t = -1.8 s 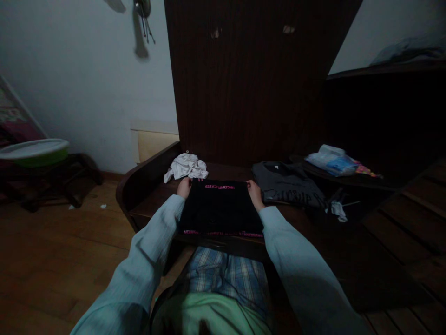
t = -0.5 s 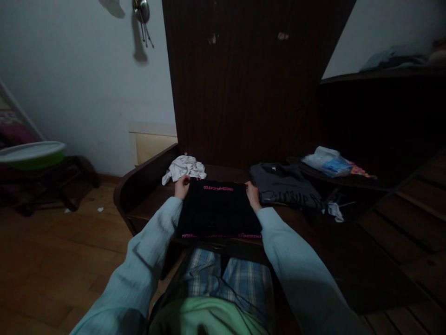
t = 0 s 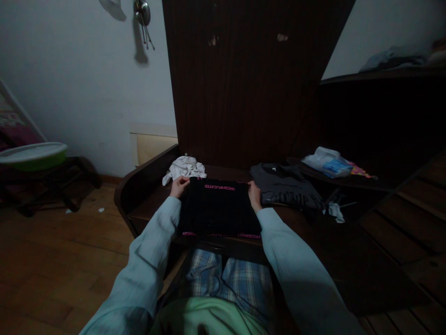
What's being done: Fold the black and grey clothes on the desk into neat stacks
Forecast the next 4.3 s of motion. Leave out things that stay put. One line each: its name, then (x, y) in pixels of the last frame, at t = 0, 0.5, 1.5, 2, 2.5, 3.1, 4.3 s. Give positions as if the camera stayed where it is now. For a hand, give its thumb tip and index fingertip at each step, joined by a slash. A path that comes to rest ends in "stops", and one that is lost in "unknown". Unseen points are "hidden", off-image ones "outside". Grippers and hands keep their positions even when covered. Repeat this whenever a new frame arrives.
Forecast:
left hand: (192, 179)/(187, 182) (190, 180)/(185, 182) (193, 180)/(192, 184) (191, 180)/(188, 188) (192, 187)/(183, 194) (192, 195)/(188, 201) (188, 212)/(187, 202)
right hand: (250, 190)/(245, 187) (249, 189)/(246, 187) (243, 183)/(246, 192) (244, 184)/(246, 191) (241, 191)/(245, 196) (244, 205)/(246, 204) (253, 215)/(251, 208)

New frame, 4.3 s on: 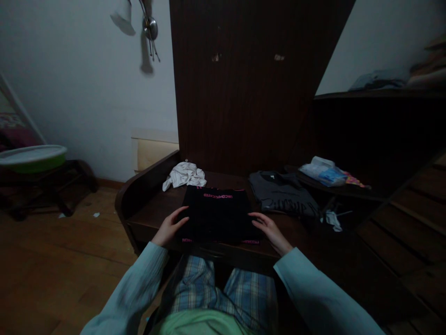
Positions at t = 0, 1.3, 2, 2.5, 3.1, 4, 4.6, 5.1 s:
black T-shirt with pink lettering: (218, 215) (225, 222) (220, 199) (218, 199) (220, 207) (221, 210) stops
left hand: (189, 218)/(188, 208) (216, 265)/(224, 253) (225, 277)/(237, 252) (183, 194)/(181, 188) (186, 217)/(187, 205) (191, 207)/(184, 209) (190, 206)/(187, 204) (190, 206)/(189, 200)
right hand: (253, 222)/(251, 215) (244, 241)/(243, 246) (237, 177)/(230, 169) (243, 220)/(248, 212) (257, 227)/(257, 215) (255, 216)/(256, 222) (254, 214)/(257, 217) (252, 216)/(254, 205)

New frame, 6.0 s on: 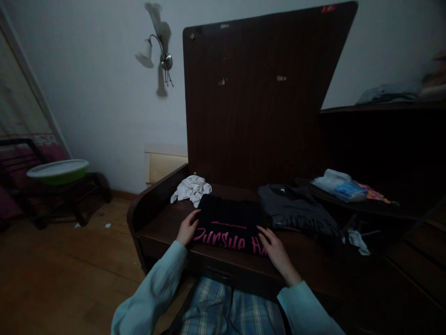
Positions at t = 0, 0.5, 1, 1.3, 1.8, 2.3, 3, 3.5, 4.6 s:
black T-shirt with pink lettering: (229, 225) (228, 225) (229, 226) (228, 225) (229, 225) (231, 228) (302, 193) (298, 203) (289, 209)
left hand: (198, 221)/(200, 210) (198, 214)/(197, 212) (199, 217)/(195, 214) (196, 216)/(193, 215) (202, 216)/(198, 218) (211, 217)/(209, 215) (276, 188)/(272, 184) (287, 223)/(269, 197) (272, 226)/(275, 212)
right hand: (259, 233)/(255, 226) (258, 233)/(255, 226) (259, 234)/(255, 227) (260, 234)/(257, 227) (264, 228)/(265, 229) (253, 220)/(252, 216) (328, 188)/(331, 182) (315, 201)/(321, 192) (293, 193)/(304, 195)

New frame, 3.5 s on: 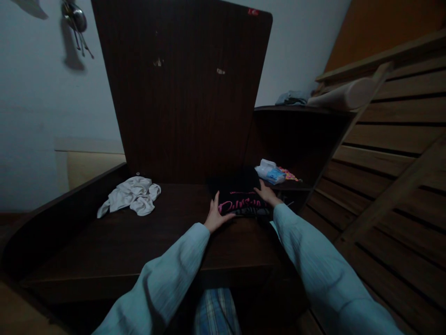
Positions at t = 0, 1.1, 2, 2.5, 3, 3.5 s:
white patterned garment: (132, 196) (132, 196) (133, 195) (172, 204) (165, 203) (167, 211)
left hand: (232, 214)/(217, 192) (221, 219)/(223, 205) (136, 210)/(130, 204) (162, 206)/(157, 194) (141, 197)/(144, 197) (128, 203)/(126, 198)
right hand: (254, 188)/(258, 180) (239, 184)/(247, 185) (195, 216)/(187, 209) (185, 214)/(187, 205) (198, 201)/(199, 195) (197, 207)/(196, 197)

